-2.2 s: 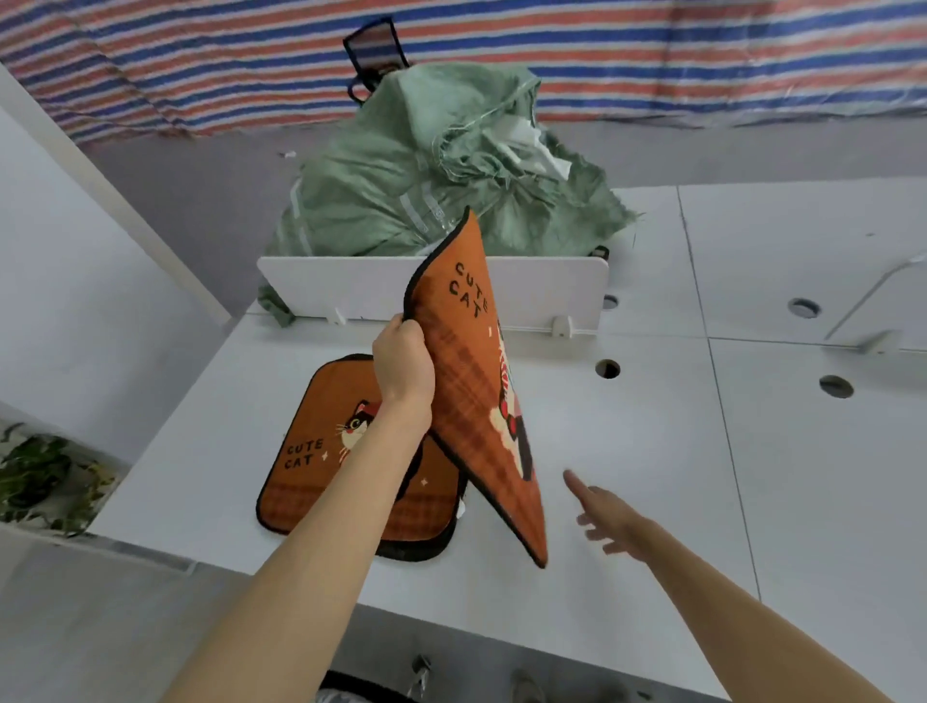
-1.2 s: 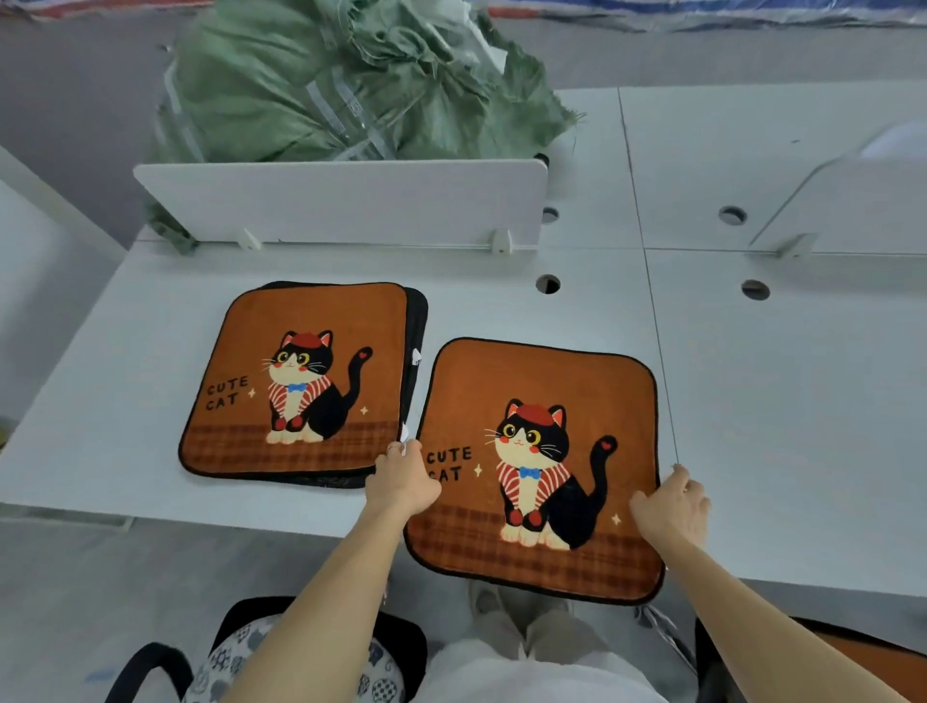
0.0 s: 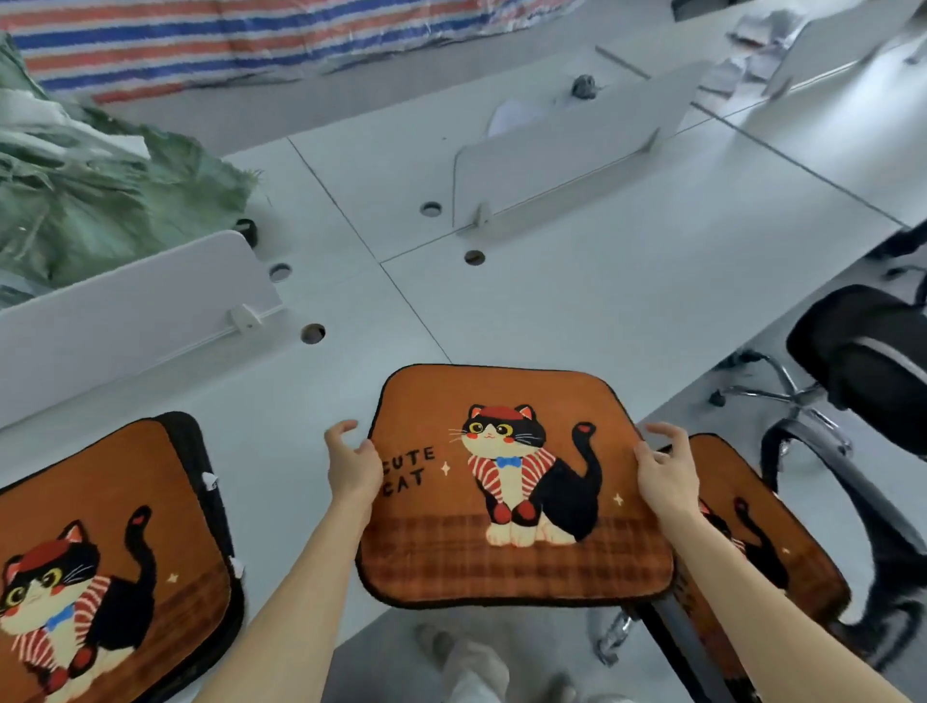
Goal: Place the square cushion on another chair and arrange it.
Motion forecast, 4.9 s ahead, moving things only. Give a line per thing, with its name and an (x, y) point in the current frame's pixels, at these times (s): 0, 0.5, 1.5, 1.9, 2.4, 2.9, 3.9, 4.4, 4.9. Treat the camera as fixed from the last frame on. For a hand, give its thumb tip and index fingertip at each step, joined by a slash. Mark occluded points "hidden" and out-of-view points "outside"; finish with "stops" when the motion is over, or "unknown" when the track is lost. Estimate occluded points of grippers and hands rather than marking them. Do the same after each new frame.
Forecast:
orange square cat cushion: (513, 481) (917, 539) outside outside outside outside outside outside (918, 346)
left hand: (360, 443)/(355, 424) (685, 397)/(697, 381) outside outside outside outside outside outside (906, 390)/(881, 379)
right hand: (644, 442)/(648, 428) outside outside outside outside outside outside outside outside

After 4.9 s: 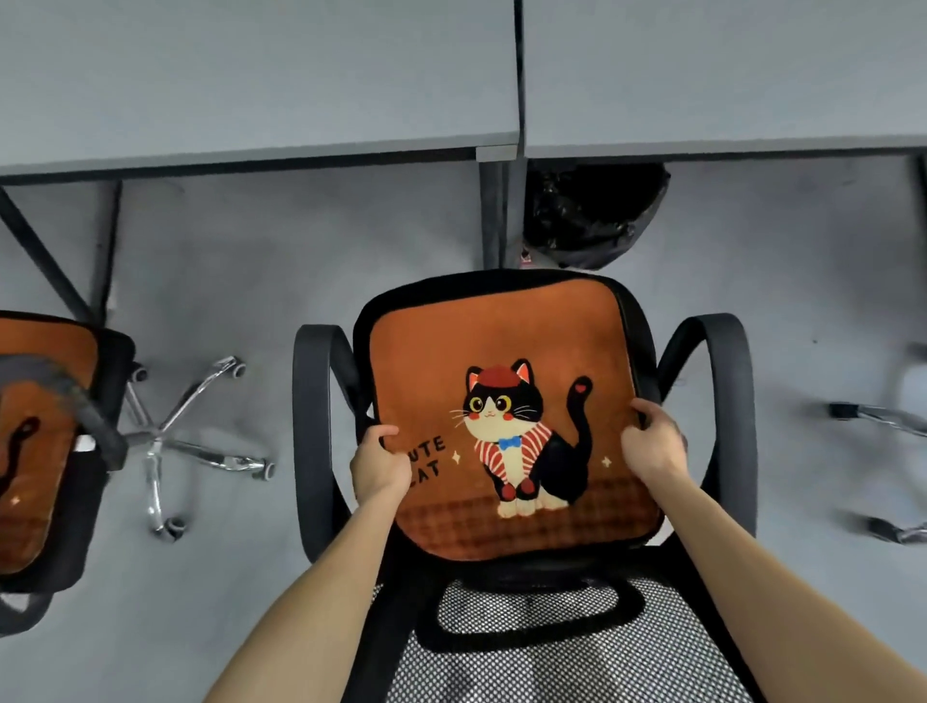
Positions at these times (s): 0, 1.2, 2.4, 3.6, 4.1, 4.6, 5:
left hand: (388, 461)/(393, 427) (468, 399)/(449, 357) (494, 465)/(435, 447) (382, 438)/(369, 432) (376, 419)/(375, 423) (375, 417)/(375, 423) (416, 427)/(391, 401)
right hand: (636, 437)/(634, 401) (560, 394)/(578, 351) (542, 455)/(606, 423) (647, 445)/(653, 452) (646, 444)/(649, 450) (643, 440)/(647, 448) (620, 442)/(638, 418)

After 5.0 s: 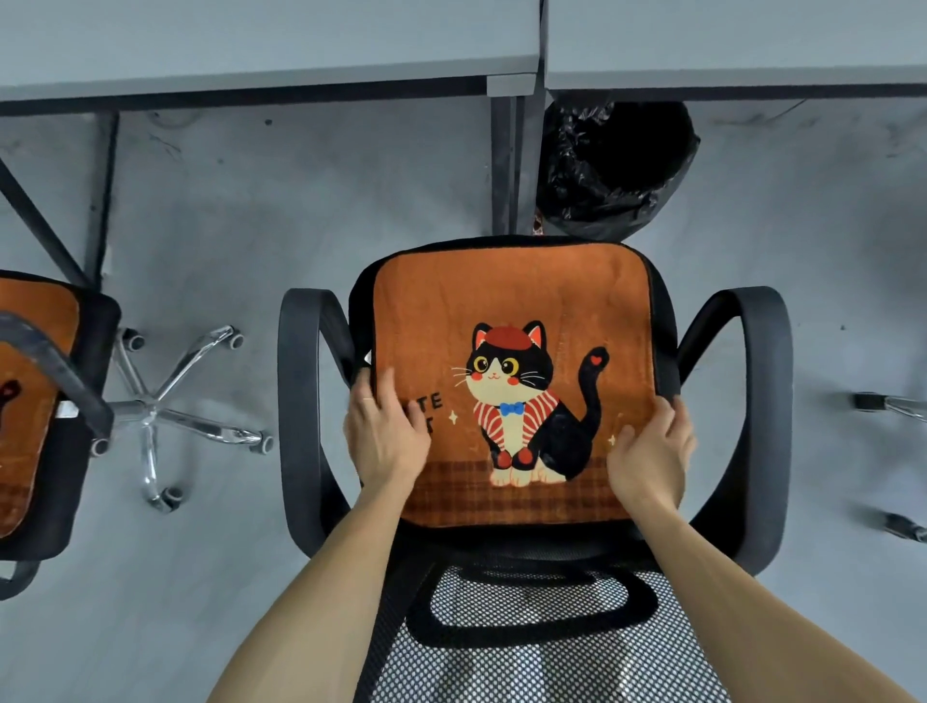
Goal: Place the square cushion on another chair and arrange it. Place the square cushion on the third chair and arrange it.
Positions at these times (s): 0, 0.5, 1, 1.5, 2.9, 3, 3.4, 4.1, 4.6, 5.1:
orange square cat cushion: (514, 386) (512, 385) (512, 385) (511, 383) (524, 369) stops
left hand: (414, 403)/(387, 374) (481, 434)/(436, 381) stops
right hand: (635, 426)/(655, 401) (575, 437)/(615, 393) (577, 436)/(617, 390) (574, 434)/(614, 389) outside unknown

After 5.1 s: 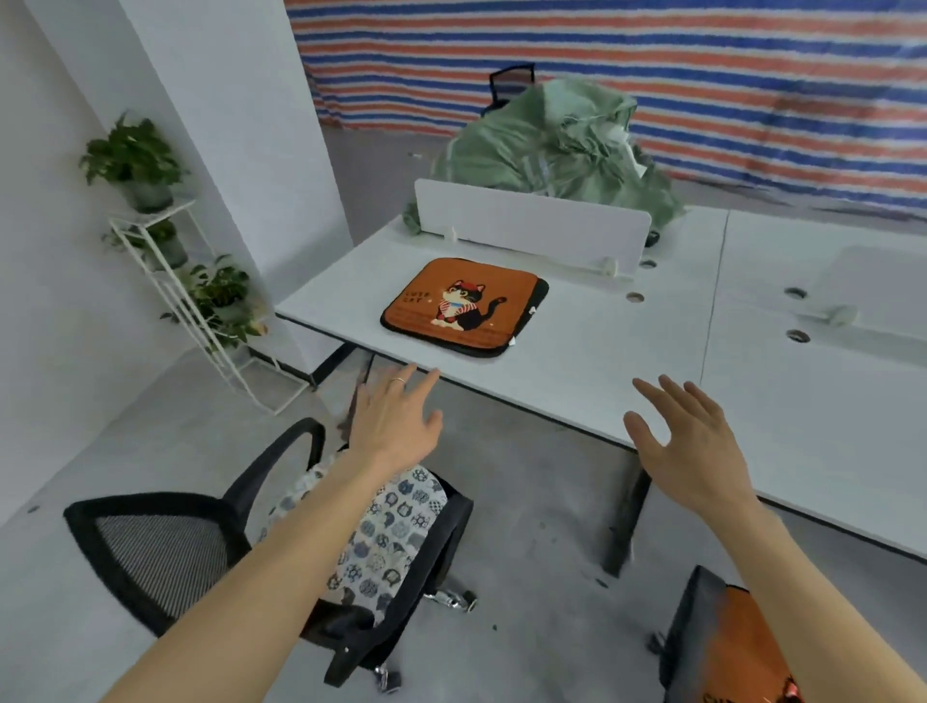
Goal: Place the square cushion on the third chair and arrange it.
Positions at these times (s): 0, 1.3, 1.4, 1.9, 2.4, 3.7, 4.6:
orange square cat cushion: (462, 302) (462, 302) (461, 299) (475, 259) (586, 336) (691, 424) hidden
left hand: (439, 404)/(433, 362) (487, 353)/(483, 342) (482, 353)/(481, 342) (497, 255)/(500, 254) (606, 333)/(614, 327) (649, 348)/(642, 339) unknown
right hand: (630, 418)/(638, 381) (592, 375)/(610, 361) (592, 375)/(611, 361) (582, 370)/(607, 359) (655, 318)/(626, 347) (806, 472)/(853, 470) unknown

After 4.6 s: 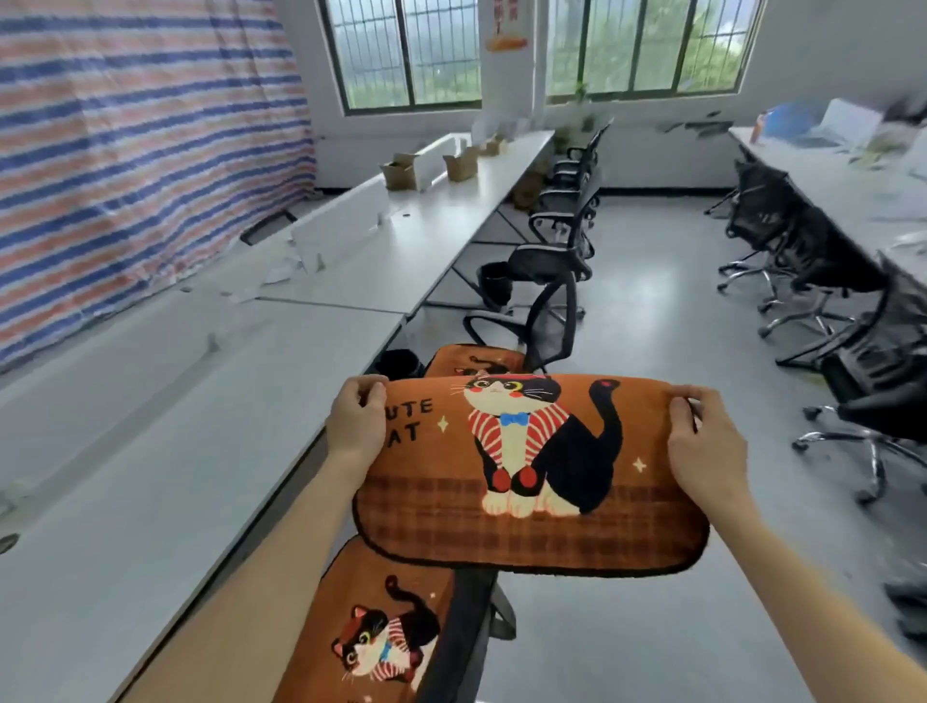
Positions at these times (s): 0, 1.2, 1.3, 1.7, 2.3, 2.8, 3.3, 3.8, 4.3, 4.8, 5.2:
orange square cat cushion: (527, 461) (695, 226) (700, 221) (697, 187) (668, 150) (657, 136) (596, 151) (567, 182) (560, 206) (543, 227) (543, 242)
left hand: (376, 383)/(386, 379) (603, 212)/(612, 214) (613, 207)/(621, 209) (623, 178)/(629, 180) (609, 151)/(613, 153) (607, 131)/(610, 132) (557, 151)/(559, 151) (539, 196)/(536, 198) (544, 220)/(539, 225) (536, 243)/(530, 246) (544, 264)/(540, 265)
right hand: (681, 401)/(670, 392) (772, 228)/(771, 232) (770, 225)/(770, 228) (753, 194)/(753, 195) (712, 149)/(713, 147) (692, 136)/(690, 134) (613, 133)/(611, 132) (571, 171)/(568, 171) (555, 201)/(550, 207) (545, 221)/(537, 224) (551, 238)/(543, 241)

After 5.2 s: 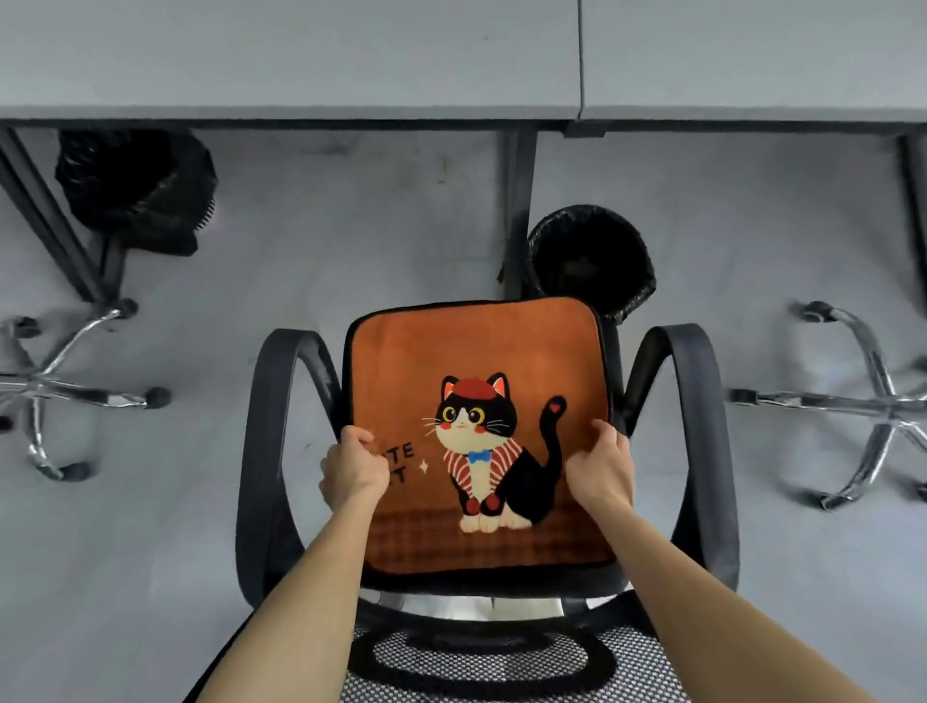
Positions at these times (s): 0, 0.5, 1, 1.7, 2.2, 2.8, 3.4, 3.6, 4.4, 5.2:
left hand: (368, 458)/(369, 439) (367, 474)/(369, 450) (438, 411)/(432, 369) (439, 359)/(416, 316) (449, 441)/(428, 396) (484, 537)/(418, 460) (437, 583)/(421, 468) (417, 535)/(420, 456) (353, 461)/(344, 460) (354, 459)/(344, 459)
right hand: (586, 459)/(596, 422) (582, 471)/(596, 435) (527, 394)/(543, 360) (515, 344)/(537, 310) (531, 418)/(561, 378) (478, 518)/(567, 463) (487, 551)/(564, 459) (532, 514)/(576, 450) (616, 483)/(628, 481) (614, 479)/(629, 476)

